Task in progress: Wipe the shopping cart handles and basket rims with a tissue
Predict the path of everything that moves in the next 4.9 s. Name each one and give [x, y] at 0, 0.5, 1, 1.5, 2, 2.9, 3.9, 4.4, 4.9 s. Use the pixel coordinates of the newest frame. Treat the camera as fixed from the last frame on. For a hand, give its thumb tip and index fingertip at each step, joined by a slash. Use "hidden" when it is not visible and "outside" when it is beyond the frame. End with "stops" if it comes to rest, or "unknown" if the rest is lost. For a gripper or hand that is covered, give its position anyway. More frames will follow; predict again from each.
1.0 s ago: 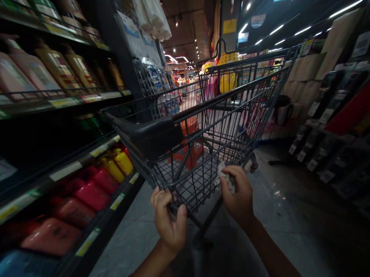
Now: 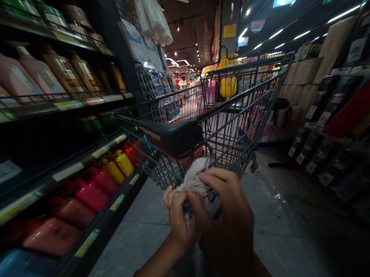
crumpled white tissue: [195, 178] [252, 161] [216, 170] [211, 130] [238, 144] [242, 126] [233, 108] [243, 135] [223, 134]
right hand: [203, 191]/[200, 181] [247, 166]/[250, 162] [219, 172]/[212, 174] [216, 140]/[202, 131] [234, 157]/[226, 153] [240, 138]/[240, 122] [229, 108]/[224, 108] [246, 138]/[236, 135] [228, 144]/[216, 138]

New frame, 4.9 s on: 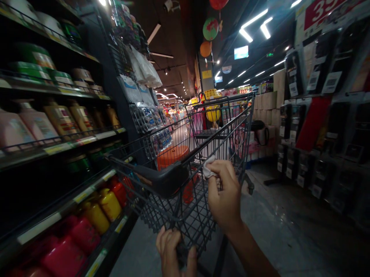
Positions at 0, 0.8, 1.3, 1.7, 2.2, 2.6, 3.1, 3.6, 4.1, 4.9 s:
dark metal shopping cart: [187, 171] [186, 170] [187, 170] [188, 171] [189, 171] [189, 168] [190, 170] [191, 170] [193, 170] [199, 168]
crumpled white tissue: [209, 167] [215, 168] [218, 175] [213, 190] [223, 184] [211, 205] [231, 172] [226, 163] [225, 169] [209, 219]
left hand: [185, 245]/[182, 235] [185, 244]/[181, 234] [185, 245]/[183, 235] [187, 246]/[183, 235] [189, 238]/[185, 236] [192, 241]/[184, 234] [194, 242]/[185, 231] [191, 242]/[186, 232] [174, 251]/[173, 242] [149, 247]/[144, 246]
right hand: [215, 175]/[204, 172] [221, 178]/[209, 168] [229, 186]/[213, 176] [222, 199]/[209, 193] [234, 193]/[225, 188] [216, 215]/[207, 215] [240, 181]/[235, 178] [227, 169]/[225, 168] [225, 176]/[223, 175] [216, 227]/[209, 227]

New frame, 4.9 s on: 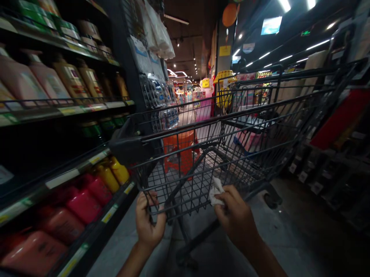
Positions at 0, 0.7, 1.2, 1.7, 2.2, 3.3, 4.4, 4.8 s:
dark metal shopping cart: [211, 146] [206, 147] [204, 146] [206, 147] [202, 145] [212, 145] [212, 144] [215, 144]
crumpled white tissue: [216, 192] [201, 193] [192, 173] [194, 192] [175, 201] [193, 197] [253, 174] [228, 189]
left hand: [160, 206]/[156, 204] [161, 195]/[157, 192] [162, 187]/[159, 184] [163, 186]/[159, 181] [162, 189]/[159, 182] [164, 188]/[156, 185] [165, 192]/[155, 187] [165, 194]/[153, 190]
right hand: [223, 199]/[215, 199] [203, 198]/[197, 195] [200, 178]/[191, 176] [203, 195]/[193, 195] [186, 205]/[173, 203] [199, 204]/[192, 200] [253, 177]/[252, 175] [227, 191]/[226, 191]

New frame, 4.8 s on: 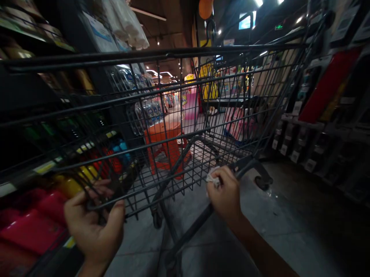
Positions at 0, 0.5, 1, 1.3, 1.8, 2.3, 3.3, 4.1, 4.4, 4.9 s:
dark metal shopping cart: [191, 125] [190, 127] [183, 129] [179, 132] [174, 132] [179, 122] [170, 111] [183, 112] [184, 114] [186, 119]
crumpled white tissue: [213, 178] [207, 179] [222, 155] [165, 182] [188, 168] [213, 129] [160, 147] [240, 114] [239, 115] [244, 120]
left hand: [121, 199]/[95, 195] [125, 198]/[96, 194] [124, 198]/[97, 196] [121, 199]/[99, 197] [122, 201]/[102, 198] [124, 205]/[102, 188] [127, 185]/[117, 164] [139, 166]/[128, 149] [141, 167]/[128, 148] [124, 176]/[109, 159]
right hand: [213, 182]/[210, 182] [211, 182]/[206, 183] [221, 158]/[220, 158] [174, 190]/[161, 192] [193, 172]/[186, 172] [211, 137]/[211, 131] [169, 154]/[151, 146] [241, 114]/[239, 114] [240, 114]/[235, 114] [246, 121]/[240, 122]

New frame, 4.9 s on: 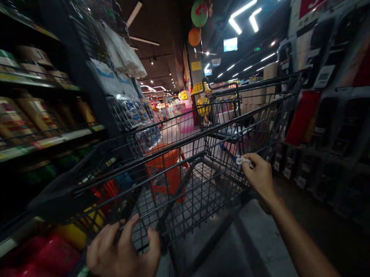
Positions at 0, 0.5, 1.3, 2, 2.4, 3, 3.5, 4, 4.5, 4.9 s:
dark metal shopping cart: [194, 162] [202, 168] [203, 168] [206, 166] [207, 167] [203, 167] [199, 168] [199, 168] [201, 169] [202, 168]
crumpled white tissue: [243, 161] [253, 193] [240, 198] [264, 181] [252, 207] [222, 180] [201, 149] [176, 214] [211, 225] [214, 185]
left hand: [144, 228]/[135, 219] [126, 239]/[109, 242] [130, 230]/[114, 229] [134, 227]/[117, 222] [132, 229]/[114, 218] [130, 231]/[116, 222] [131, 231]/[117, 224] [131, 234]/[113, 222] [150, 250]/[126, 234] [191, 220]/[188, 195]
right hand: [244, 162]/[239, 162] [253, 197]/[249, 187] [248, 202]/[237, 198] [271, 187]/[263, 183] [259, 209]/[249, 207] [225, 196]/[212, 195] [212, 165]/[197, 149] [181, 223]/[168, 219] [227, 233]/[206, 228] [222, 193]/[206, 186]

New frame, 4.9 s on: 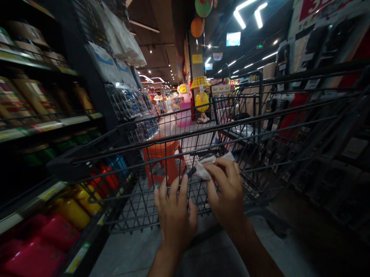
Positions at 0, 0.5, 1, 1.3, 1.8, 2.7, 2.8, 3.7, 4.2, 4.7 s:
crumpled white tissue: [209, 165] [204, 207] [229, 167] [215, 187] [217, 210] [231, 200] [232, 202] [235, 201] [256, 203] [245, 197]
left hand: [187, 197]/[186, 175] [189, 195]/[187, 178] [189, 192]/[187, 179] [189, 190]/[188, 179] [190, 192]/[188, 179] [192, 193]/[190, 183] stops
right hand: [215, 173]/[202, 166] [214, 212]/[201, 211] [230, 177]/[226, 172] [214, 194]/[210, 192] [219, 208]/[214, 208] [230, 203]/[227, 200] [232, 205]/[228, 203] [235, 204]/[233, 202] [250, 205]/[254, 204] [241, 198]/[243, 199]

